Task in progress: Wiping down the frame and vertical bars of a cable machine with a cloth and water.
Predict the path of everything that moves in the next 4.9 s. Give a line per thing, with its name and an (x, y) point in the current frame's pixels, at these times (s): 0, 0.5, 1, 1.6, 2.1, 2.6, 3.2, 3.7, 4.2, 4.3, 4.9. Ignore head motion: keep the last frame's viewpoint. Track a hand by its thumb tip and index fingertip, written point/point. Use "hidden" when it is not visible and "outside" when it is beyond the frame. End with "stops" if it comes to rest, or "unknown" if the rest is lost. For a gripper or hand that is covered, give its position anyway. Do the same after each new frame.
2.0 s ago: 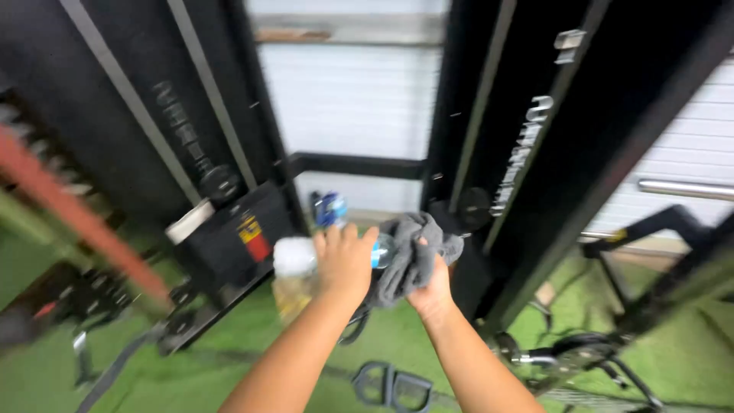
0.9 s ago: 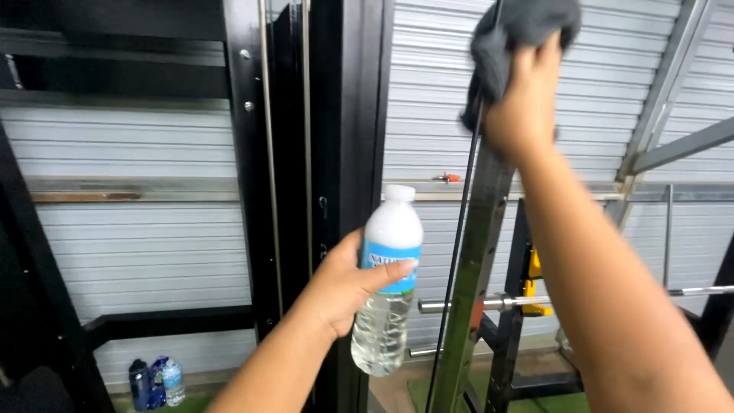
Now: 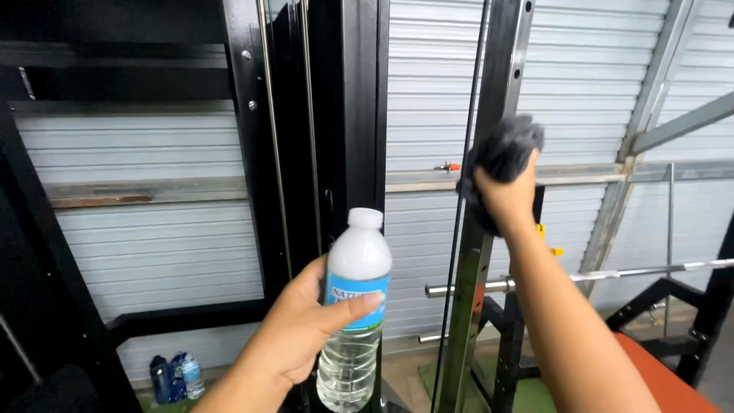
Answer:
clear water bottle with blue label: (354, 310) (359, 297) (370, 267) (310, 248) (340, 257) (354, 197) (343, 199) (353, 226) (349, 237) (351, 251) (402, 384)
dark grey cloth: (500, 166) (476, 298) (505, 157) (436, 146) (410, 304) (429, 38) (395, 121) (396, 57) (391, 101) (389, 127) (434, 408)
left hand: (374, 299)/(360, 257) (377, 284)/(366, 249) (398, 252)/(379, 217) (330, 237)/(310, 209) (358, 236)/(343, 215) (378, 173)/(362, 143) (367, 173)/(352, 149) (375, 203)/(355, 175) (370, 226)/(355, 202) (373, 243)/(355, 214) (423, 393)/(393, 347)
right hand: (479, 165)/(514, 142) (462, 298)/(486, 282) (486, 154)/(531, 127) (446, 107)/(414, 107) (410, 318)/(397, 314) (388, 78)/(417, 6) (398, 151)/(378, 113) (399, 76)/(412, 18) (397, 92)/(402, 80) (397, 126)/(405, 103) outside/(438, 394)

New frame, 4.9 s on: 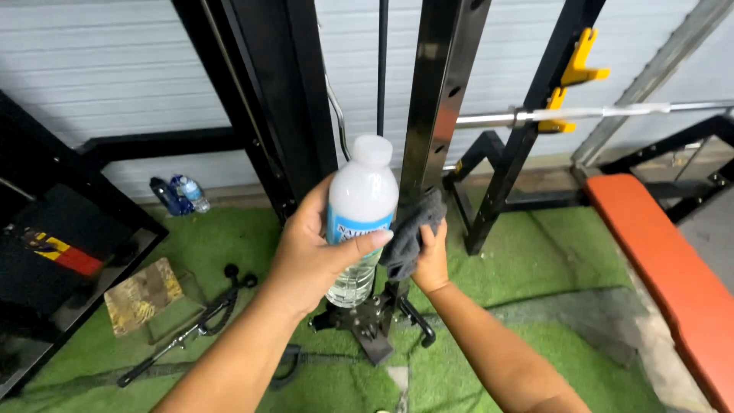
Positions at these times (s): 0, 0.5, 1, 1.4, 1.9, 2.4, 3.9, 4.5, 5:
clear water bottle with blue label: (359, 224) (380, 276) (367, 311) (361, 312) (384, 299) (411, 287) (407, 292) (293, 286) (295, 302)
dark grey cloth: (413, 233) (482, 170) (435, 282) (472, 193) (457, 222) (454, 139) (422, 255) (437, 13) (407, 165)
left hand: (383, 239)/(358, 177) (402, 294)/(377, 239) (390, 321)/(367, 276) (382, 326)/(361, 280) (405, 306)/(378, 266) (434, 299)/(408, 255) (432, 293)/(391, 259) (327, 286)/(275, 239) (322, 303)/(267, 259)
right hand: (404, 245)/(419, 222) (477, 171)/(464, 162) (436, 271)/(430, 266) (469, 191)/(462, 182) (452, 224)/(451, 212) (475, 99)/(448, 102) (422, 246)/(408, 244) outside (434, 171)/(423, 160)

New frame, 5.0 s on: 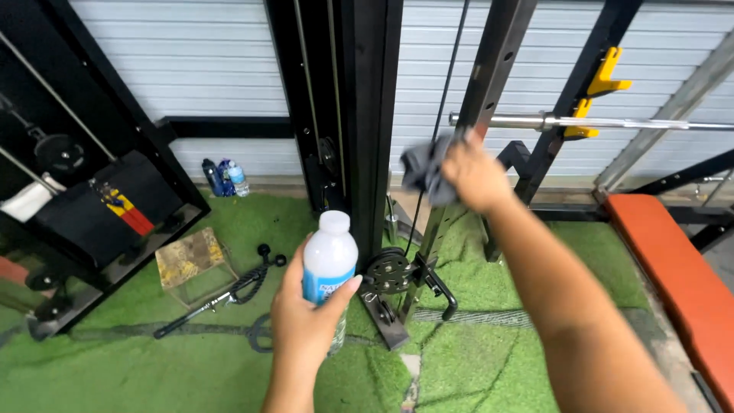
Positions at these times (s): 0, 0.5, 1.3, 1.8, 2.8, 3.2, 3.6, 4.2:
clear water bottle with blue label: (329, 275) (395, 263) (418, 289) (427, 296) (440, 302) (434, 293) (430, 295) (458, 258)
dark grey cloth: (434, 166) (450, 179) (438, 265) (450, 277) (469, 293) (482, 220) (478, 217) (599, 80)
left hand: (353, 278)/(307, 236) (419, 267)/(377, 237) (437, 295)/(400, 272) (445, 306)/(409, 278) (455, 316)/(425, 285) (451, 305)/(420, 276) (450, 307)/(413, 278) (481, 270)/(436, 233)
right hand: (458, 174)/(449, 163) (455, 181)/(450, 170) (442, 271)/(436, 268) (464, 289)/(449, 275) (474, 309)/(477, 286) (480, 224)/(470, 216) (483, 215)/(466, 209) (600, 78)/(584, 75)

